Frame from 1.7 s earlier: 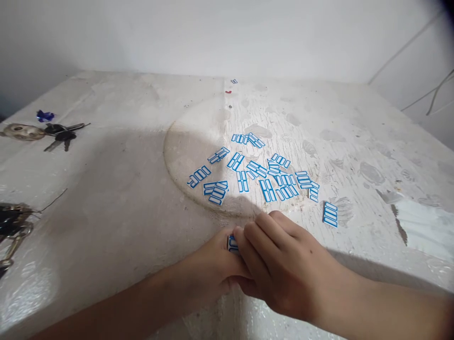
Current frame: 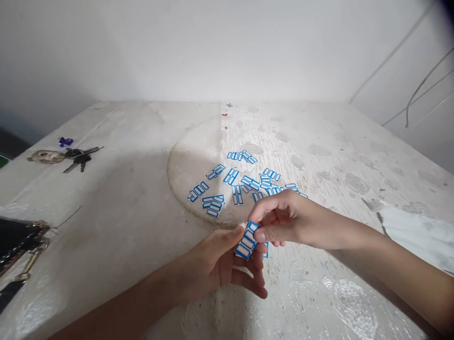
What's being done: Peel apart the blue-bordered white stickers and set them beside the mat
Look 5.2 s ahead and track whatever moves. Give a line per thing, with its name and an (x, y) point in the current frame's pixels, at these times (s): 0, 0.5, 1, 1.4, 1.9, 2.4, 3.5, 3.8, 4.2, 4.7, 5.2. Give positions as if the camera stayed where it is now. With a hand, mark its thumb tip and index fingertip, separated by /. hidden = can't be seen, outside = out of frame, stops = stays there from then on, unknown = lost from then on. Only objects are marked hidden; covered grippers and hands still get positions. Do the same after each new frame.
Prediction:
stack of blue-bordered white stickers: (247, 240) (244, 258) (244, 251) (244, 239) (245, 239) (246, 235) (247, 237) (247, 237) (247, 238) (246, 235) (245, 232)
left hand: (243, 225)/(265, 255) (244, 239)/(263, 275) (245, 233)/(261, 261) (243, 223)/(262, 243) (246, 224)/(265, 244) (248, 229)/(265, 238) (253, 234)/(267, 242) (252, 234)/(267, 242) (253, 238)/(266, 246) (254, 237)/(266, 246) (252, 231)/(265, 245)
right hand: (255, 240)/(255, 238) (254, 262)/(258, 256) (251, 256)/(248, 247) (248, 256)/(239, 243) (245, 256)/(245, 246) (240, 259)/(250, 244) (245, 260)/(236, 233) (246, 261)/(244, 239) (245, 260)/(240, 235) (240, 259)/(238, 229) (239, 256)/(251, 238)

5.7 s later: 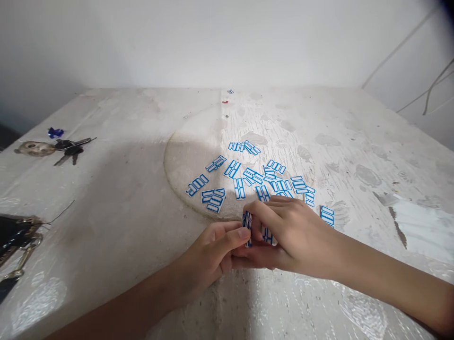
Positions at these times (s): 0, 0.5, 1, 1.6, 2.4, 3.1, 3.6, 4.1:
stack of blue-bordered white stickers: (247, 228) (247, 225) (246, 229) (244, 231) (242, 238) (247, 242) (250, 230) (242, 231)
left hand: (252, 227)/(269, 244) (247, 223)/(268, 237) (260, 236)/(265, 238) (251, 232)/(264, 250) (241, 221)/(259, 255) (246, 227)/(267, 256) (260, 234)/(260, 247) (255, 234)/(252, 249)
right hand: (242, 245)/(258, 235) (244, 240)/(255, 230) (249, 230)/(256, 229) (253, 228)/(250, 239) (249, 230)/(246, 238) (252, 228)/(250, 240) (261, 211)/(250, 212) (226, 141)/(228, 137)

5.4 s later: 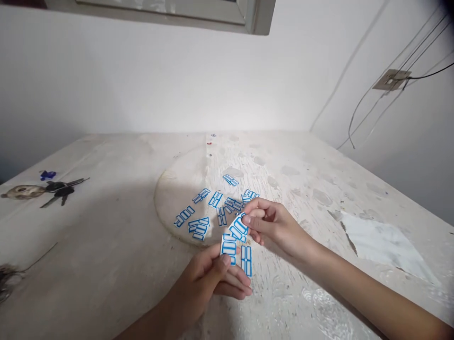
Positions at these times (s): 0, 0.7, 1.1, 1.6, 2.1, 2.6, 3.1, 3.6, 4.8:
stack of blue-bordered white stickers: (228, 250) (240, 266) (241, 268) (239, 266) (242, 269) (243, 266) (242, 264) (243, 261) (238, 253)
blue-bordered white sticker strip: (238, 228) (240, 254) (238, 261) (243, 245) (246, 272) (244, 268) (244, 266) (245, 263) hidden
left hand: (239, 252)/(244, 259) (247, 274)/(256, 273) (248, 276)/(256, 274) (248, 270)/(255, 275) (252, 280)/(259, 279) (253, 282)/(260, 277) (250, 279)/(258, 275) (249, 274)/(260, 272) (241, 266)/(233, 246)
right hand: (244, 218)/(246, 217) (248, 245)/(249, 249) (251, 253)/(250, 257) (254, 243)/(252, 244) (246, 259)/(252, 266) (246, 255)/(246, 261) (245, 253)/(237, 257) (244, 250)/(236, 251) (242, 247)/(240, 243)

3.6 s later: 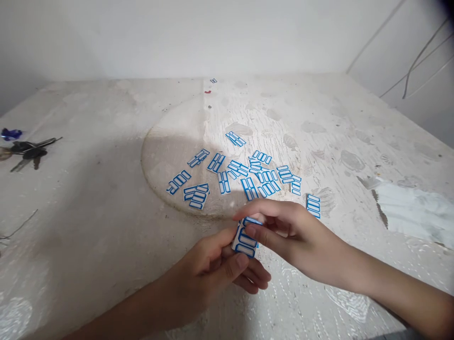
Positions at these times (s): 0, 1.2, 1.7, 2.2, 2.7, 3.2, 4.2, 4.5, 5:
stack of blue-bordered white stickers: (246, 237) (240, 229) (237, 234) (244, 230) (245, 231) (246, 231) (242, 233) (240, 234) (239, 245)
left hand: (253, 253)/(266, 248) (243, 244)/(232, 220) (247, 247)/(232, 225) (240, 250)/(243, 224) (246, 256)/(245, 223) (242, 242)/(242, 224) (240, 221)/(238, 241) (239, 225)/(239, 244) (244, 238)/(241, 248)
right hand: (247, 225)/(237, 227) (245, 224)/(242, 218) (244, 229)/(238, 221) (245, 217)/(243, 219) (247, 219)/(247, 223) (246, 223)/(247, 227) (248, 236)/(241, 239) (242, 232)/(237, 227) (242, 226)/(248, 244)

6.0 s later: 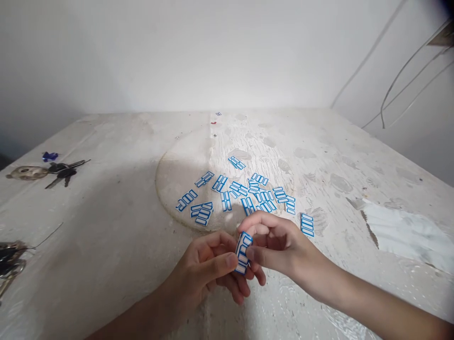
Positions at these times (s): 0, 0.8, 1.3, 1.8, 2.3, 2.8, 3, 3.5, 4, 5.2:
left hand: (242, 253)/(244, 261) (239, 252)/(259, 276) (242, 264)/(264, 268) (242, 262)/(266, 265) (245, 261)/(264, 270) (245, 260)/(266, 267) (243, 258)/(266, 267) (241, 251)/(263, 260) (247, 265)/(264, 271) (251, 276)/(263, 286)
right hand: (248, 257)/(242, 236) (247, 277)/(237, 216) (236, 275)/(230, 237) (235, 274)/(233, 235) (235, 270)/(235, 230) (236, 269)/(231, 233) (236, 269)/(233, 234) (239, 266)/(230, 241) (240, 282)/(226, 239) (248, 268)/(225, 247)

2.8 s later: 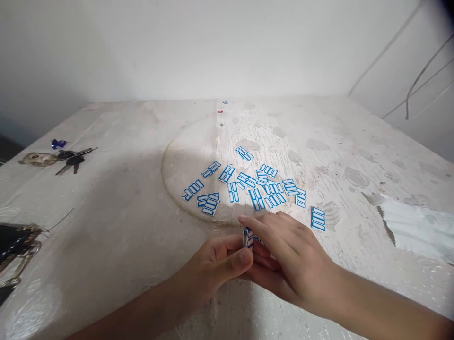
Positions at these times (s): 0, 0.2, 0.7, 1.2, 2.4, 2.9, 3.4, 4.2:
stack of blue-bordered white stickers: (248, 240) (248, 238) (245, 244) (246, 241) (249, 248) (256, 238) (255, 239) (257, 242)
left hand: (255, 250)/(276, 259) (254, 248)/(277, 258) (251, 241)/(273, 252) (257, 256)/(274, 262) (262, 266)/(272, 277) (263, 268)/(271, 257) (258, 257)/(263, 270) (259, 260)/(267, 268)
right hand: (245, 259)/(241, 223) (245, 259)/(242, 223) (247, 256)/(239, 231) (248, 272)/(234, 229) (259, 258)/(233, 236) (259, 227)/(257, 246) (257, 227)/(257, 250) (257, 236)/(258, 250)

